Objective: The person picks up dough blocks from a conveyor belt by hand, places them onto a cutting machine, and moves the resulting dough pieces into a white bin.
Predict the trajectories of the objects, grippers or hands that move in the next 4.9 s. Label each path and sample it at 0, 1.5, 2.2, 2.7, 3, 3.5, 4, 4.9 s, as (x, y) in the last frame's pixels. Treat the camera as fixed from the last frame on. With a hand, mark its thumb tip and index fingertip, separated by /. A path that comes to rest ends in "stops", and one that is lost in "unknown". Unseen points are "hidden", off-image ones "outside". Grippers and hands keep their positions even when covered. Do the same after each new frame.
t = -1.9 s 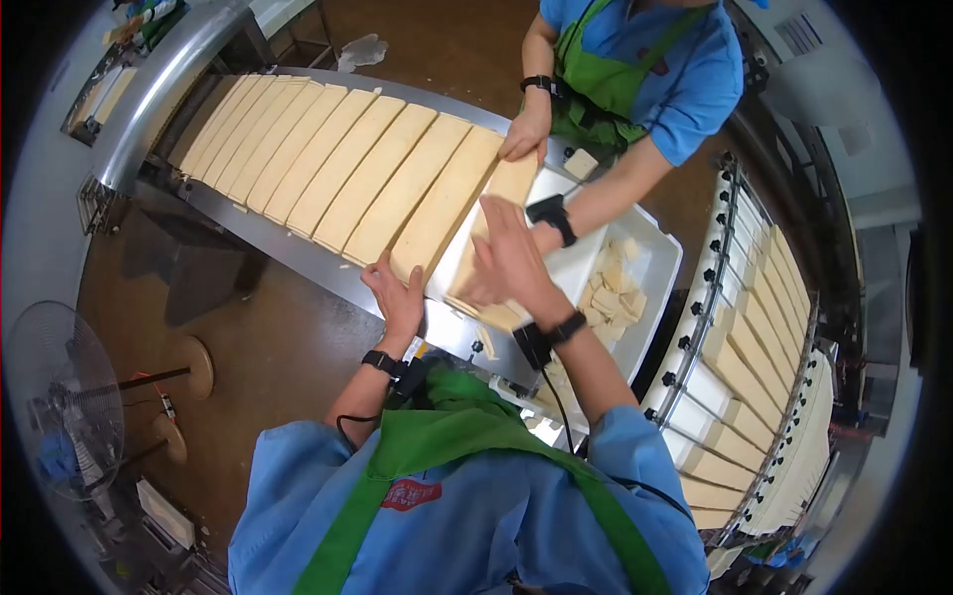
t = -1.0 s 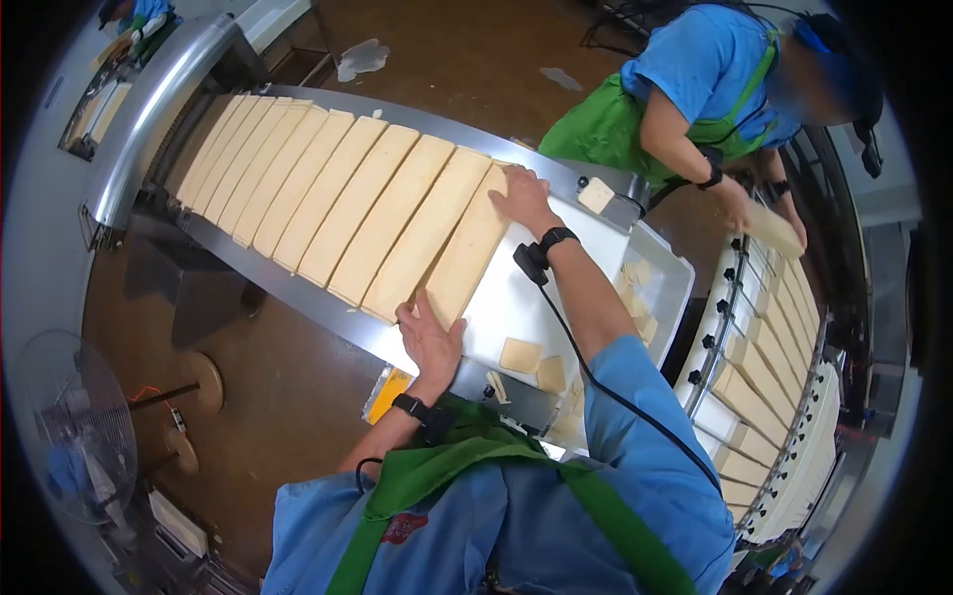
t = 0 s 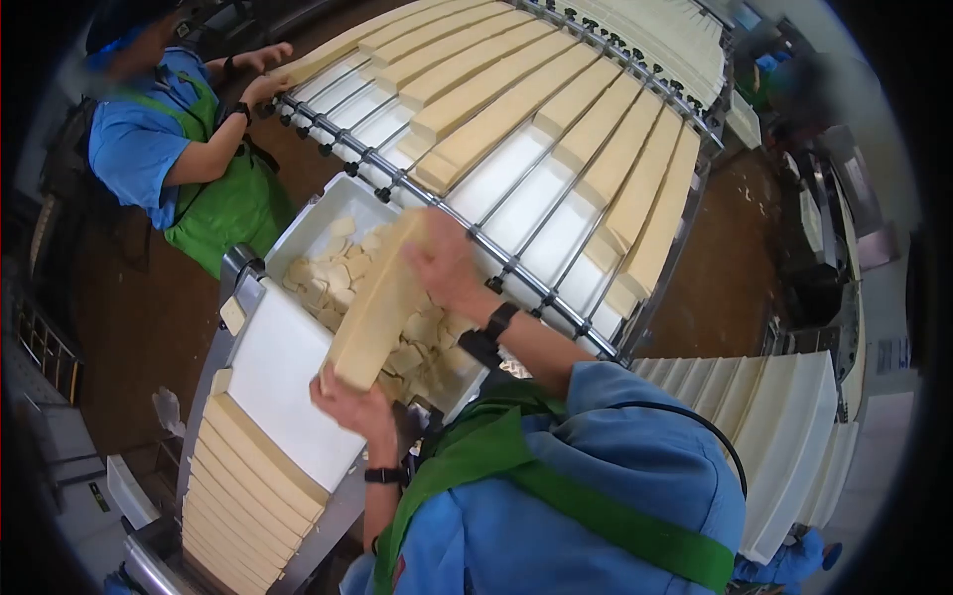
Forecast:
long sliced dough block: (380, 297) (504, 165) (511, 155) (501, 160) (500, 161) (497, 149) stops
long sliced dough block: (256, 466) (256, 466) (256, 466) (256, 466) (256, 466) (256, 466) (276, 435) (300, 392)
left hand: (366, 376)/(326, 361) (486, 211)/(447, 190) (487, 186)/(447, 167) (468, 207)/(459, 212) (453, 206)/(450, 210) (348, 439)/(319, 440) (319, 488)/(299, 508) (319, 464)/(282, 470)
right hand: (409, 246)/(424, 215) (513, 133)/(529, 130) (521, 148)/(537, 128) (467, 201)/(475, 166) (469, 205)/(476, 166) (463, 200)/(477, 159) (244, 410)/(224, 400) (271, 350)/(268, 324)

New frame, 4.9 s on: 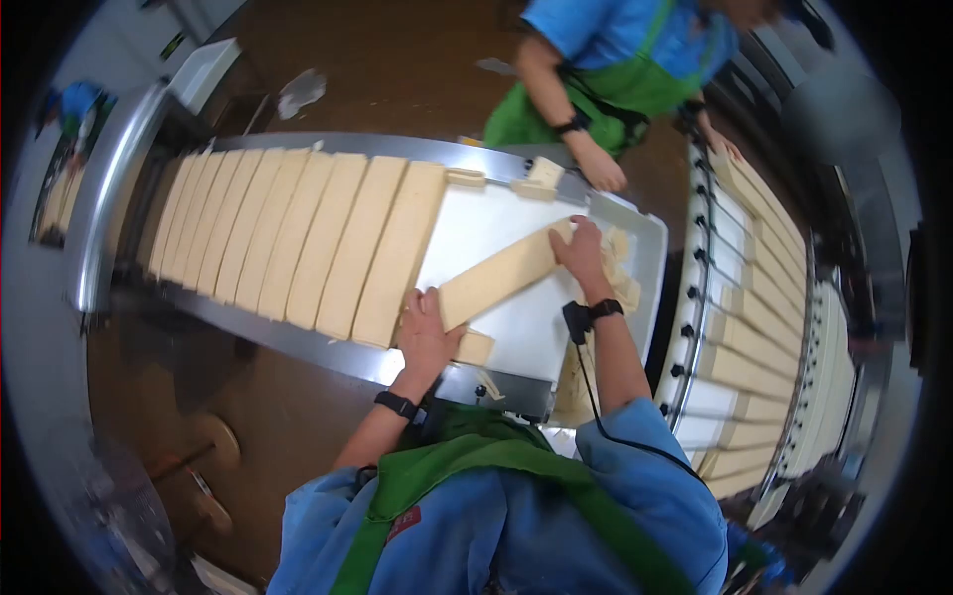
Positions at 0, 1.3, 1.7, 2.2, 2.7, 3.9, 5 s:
long sliced dough block: (506, 274) (718, 402) (722, 399) (732, 406) stops
long sliced dough block: (399, 253) (399, 253) (399, 253) (399, 253) (428, 264) (562, 324) (719, 444)
small dough slice: hidden hidden (695, 394) (662, 376) hidden hidden hidden
left hand: (461, 331)/(432, 289) (700, 398)/(715, 369) (692, 397)/(711, 363) (648, 381)/(661, 347) (430, 352)/(387, 328) (485, 355)/(477, 317) (684, 435)/(703, 411)
right hand: (547, 234)/(566, 223) (716, 399)/(733, 398) (690, 398)/(717, 385) (662, 384)/(691, 361) (455, 209)/(462, 181) (606, 307)/(628, 293) (687, 440)/(709, 426)

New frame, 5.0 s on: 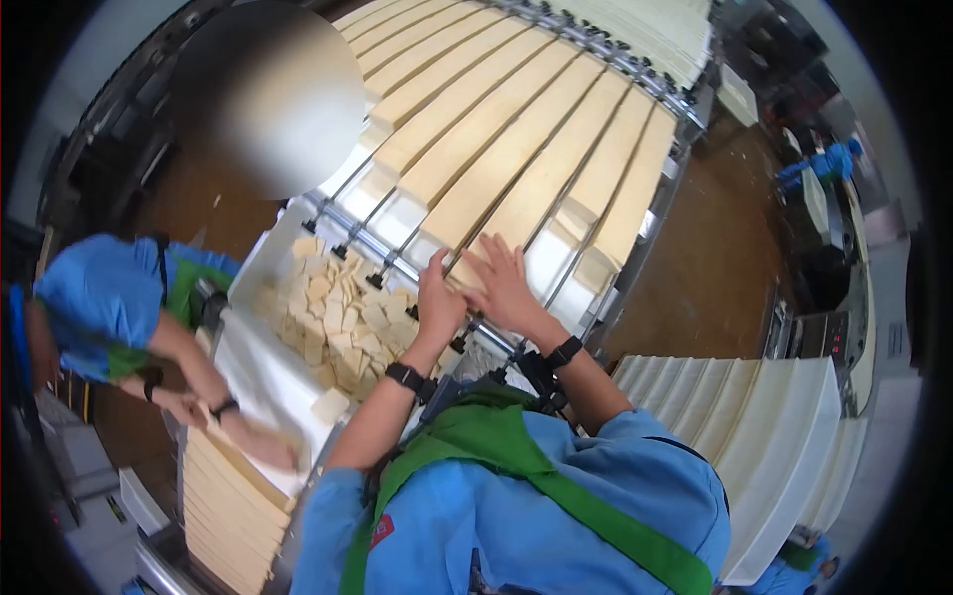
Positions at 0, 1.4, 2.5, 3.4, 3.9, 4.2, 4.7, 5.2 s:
long sliced dough block: (235, 488) (237, 460) (359, 349) (526, 289) (546, 266) (549, 259) (545, 242) hidden
long sliced dough block: (228, 516) (228, 516) (228, 516) (228, 516) (228, 516) (228, 516) (228, 516) (221, 476)
small dough slice: hidden hidden hidden hidden (493, 331) (440, 336) hidden hidden
left hand: (466, 285)/(447, 251) (280, 482)/(264, 500) (331, 412)/(294, 386) (492, 347)/(470, 309) (487, 336)/(490, 292) (430, 350)/(422, 310) (287, 477)/(264, 480) (273, 496)/(257, 513)
right hand: (470, 287)/(471, 247) (209, 427)/(200, 411) (404, 296)/(424, 275) (548, 225)/(574, 203) (501, 335)/(503, 290) (504, 333)/(480, 311) (476, 332)/(477, 284) (204, 437)/(192, 428)

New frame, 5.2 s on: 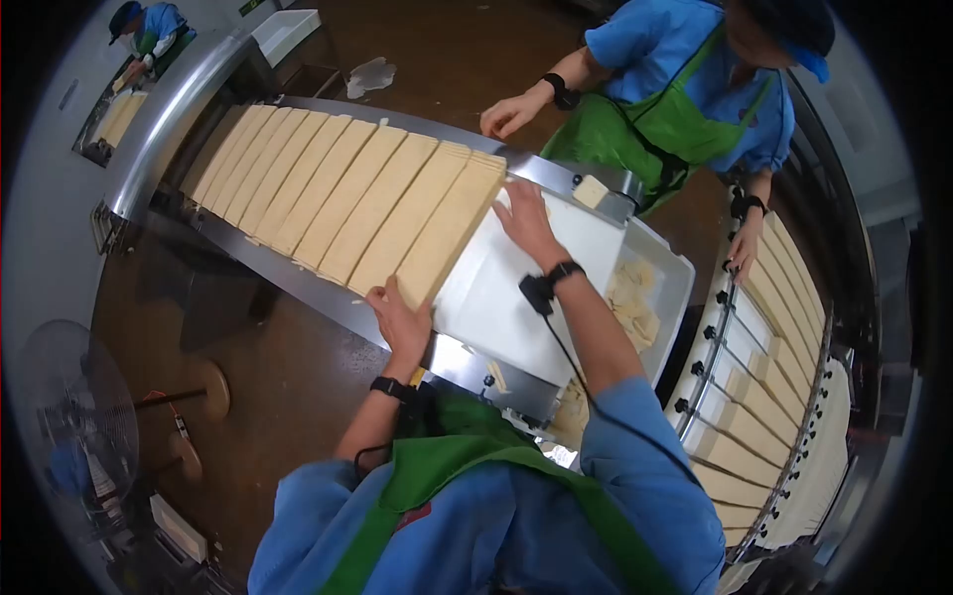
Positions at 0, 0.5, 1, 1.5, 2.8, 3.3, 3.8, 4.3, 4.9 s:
long sliced dough block: (450, 231) (461, 235) (518, 285) (654, 430) (658, 548) (676, 553) (674, 555) (693, 543) (693, 543)
long sliced dough block: (347, 196) (347, 196) (347, 196) (347, 196) (347, 196) (347, 196) (347, 196) (347, 196) (400, 211)
small dough slice: hidden hidden hidden hidden (624, 543) (624, 537) (601, 397) hidden hidden
left hand: (426, 302)/(390, 276) (441, 305)/(404, 274) (467, 323)/(457, 271) (596, 409)/(630, 386) (629, 539)/(651, 523) (627, 523)/(652, 523) (596, 396)/(615, 377) (573, 410)/(591, 390) (371, 281)/(334, 262)
right hand: (495, 203)/(502, 183) (479, 188)/(490, 173) (568, 266)/(591, 262) (686, 459)/(705, 468) (670, 541)/(683, 544) (626, 543)/(647, 531) (625, 542)/(629, 534) (619, 535)/(647, 520) (467, 219)/(469, 192)

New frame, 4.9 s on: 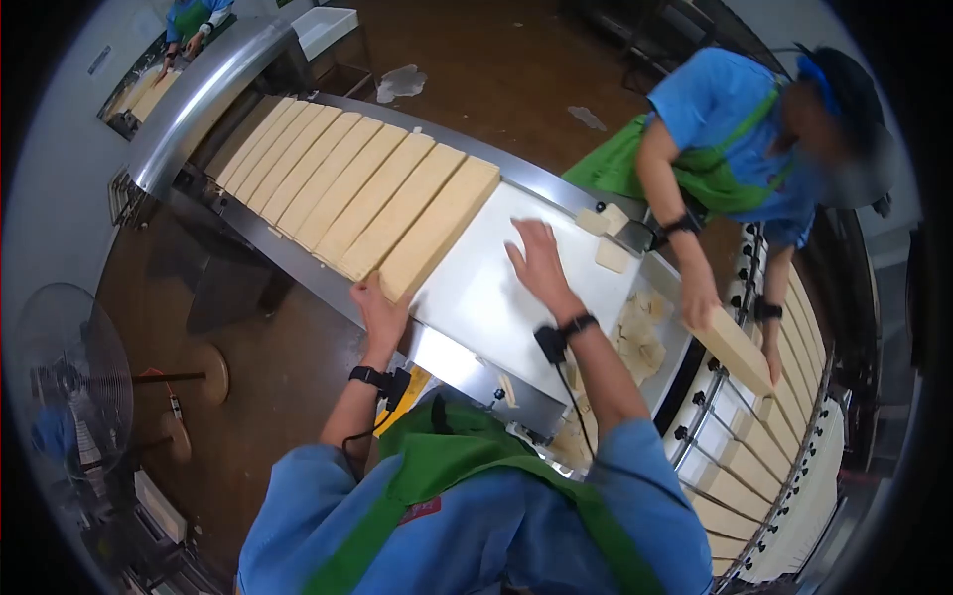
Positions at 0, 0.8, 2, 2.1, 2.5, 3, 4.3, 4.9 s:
long sliced dough block: (439, 228) (464, 244) (720, 393) (722, 389) (721, 392) (737, 406) stops
left hand: (406, 294)/(371, 272) (435, 299)/(408, 261) (692, 387)/(727, 365) (705, 396)/(737, 370) (715, 397)/(743, 369) (728, 390)/(747, 365) (585, 405)/(599, 399) (579, 415)/(589, 412)
right hand: (509, 246)/(513, 221) (501, 204)/(520, 197) (754, 410)/(758, 414) (752, 403)/(751, 407) (741, 400)/(742, 416) (732, 396)/(746, 398) (714, 384)/(723, 382) (712, 383)/(721, 379)

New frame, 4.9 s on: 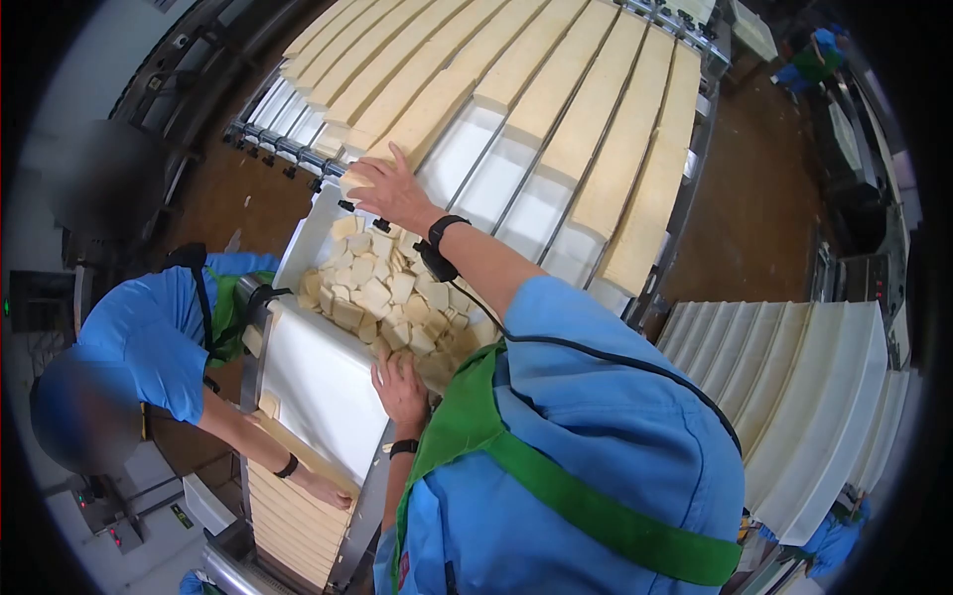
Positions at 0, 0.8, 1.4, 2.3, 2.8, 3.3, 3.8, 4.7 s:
right hand: (359, 209)/(353, 197) (363, 203)/(353, 196) (363, 203)/(354, 195) (366, 201)/(350, 194) (364, 201)/(355, 197) (364, 200)/(355, 198) (367, 198)/(358, 198) (369, 192)/(363, 189)

